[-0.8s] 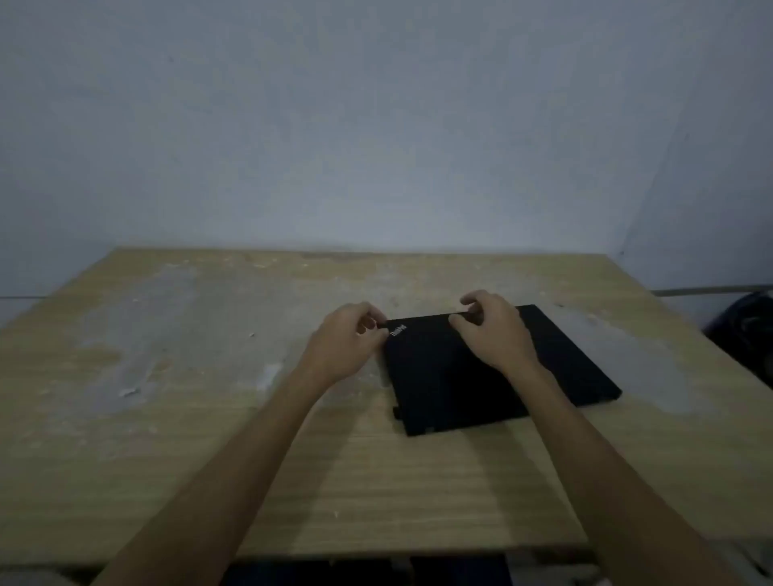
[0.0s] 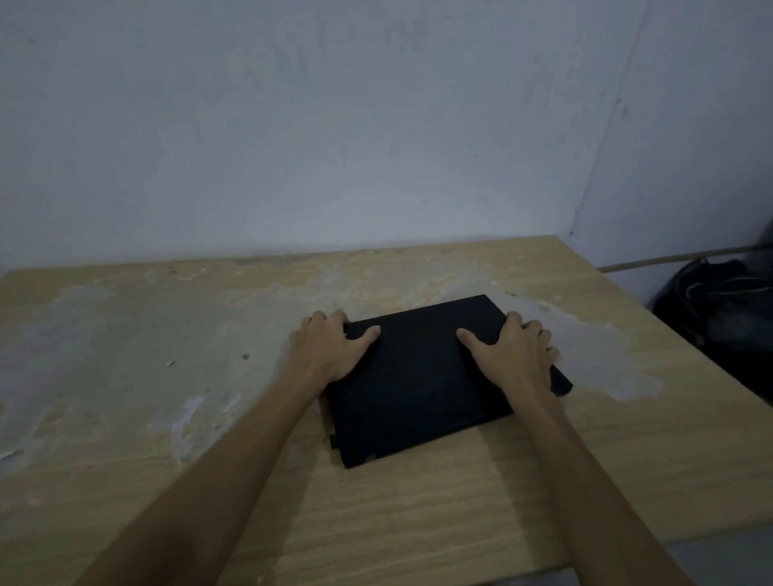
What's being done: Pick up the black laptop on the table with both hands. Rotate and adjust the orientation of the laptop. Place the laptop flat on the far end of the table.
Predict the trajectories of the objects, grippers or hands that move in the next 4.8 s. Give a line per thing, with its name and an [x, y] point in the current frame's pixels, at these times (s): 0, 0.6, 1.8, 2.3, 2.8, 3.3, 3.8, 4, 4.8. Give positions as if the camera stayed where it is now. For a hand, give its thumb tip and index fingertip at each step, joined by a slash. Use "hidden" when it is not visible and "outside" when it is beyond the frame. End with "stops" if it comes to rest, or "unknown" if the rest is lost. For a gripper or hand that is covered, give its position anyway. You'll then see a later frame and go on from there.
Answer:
black laptop: [432, 372] [424, 359] [284, 292] [237, 285] [210, 265] [234, 276] [272, 296] [282, 291] [293, 312]
left hand: [377, 325]/[346, 331] [413, 286]/[364, 312] [195, 228]/[214, 242] [164, 184]/[144, 207] [102, 171]/[113, 202] [117, 239]/[133, 264] [183, 274]/[190, 319] [204, 267]/[208, 307] [215, 304]/[215, 321]
right hand: [461, 327]/[508, 327] [468, 307]/[504, 293] [307, 205]/[330, 205] [218, 196]/[259, 179] [261, 204]/[320, 208] [338, 251]/[364, 256] [341, 267]/[365, 280] [344, 264]/[365, 278] [354, 291]/[369, 312]

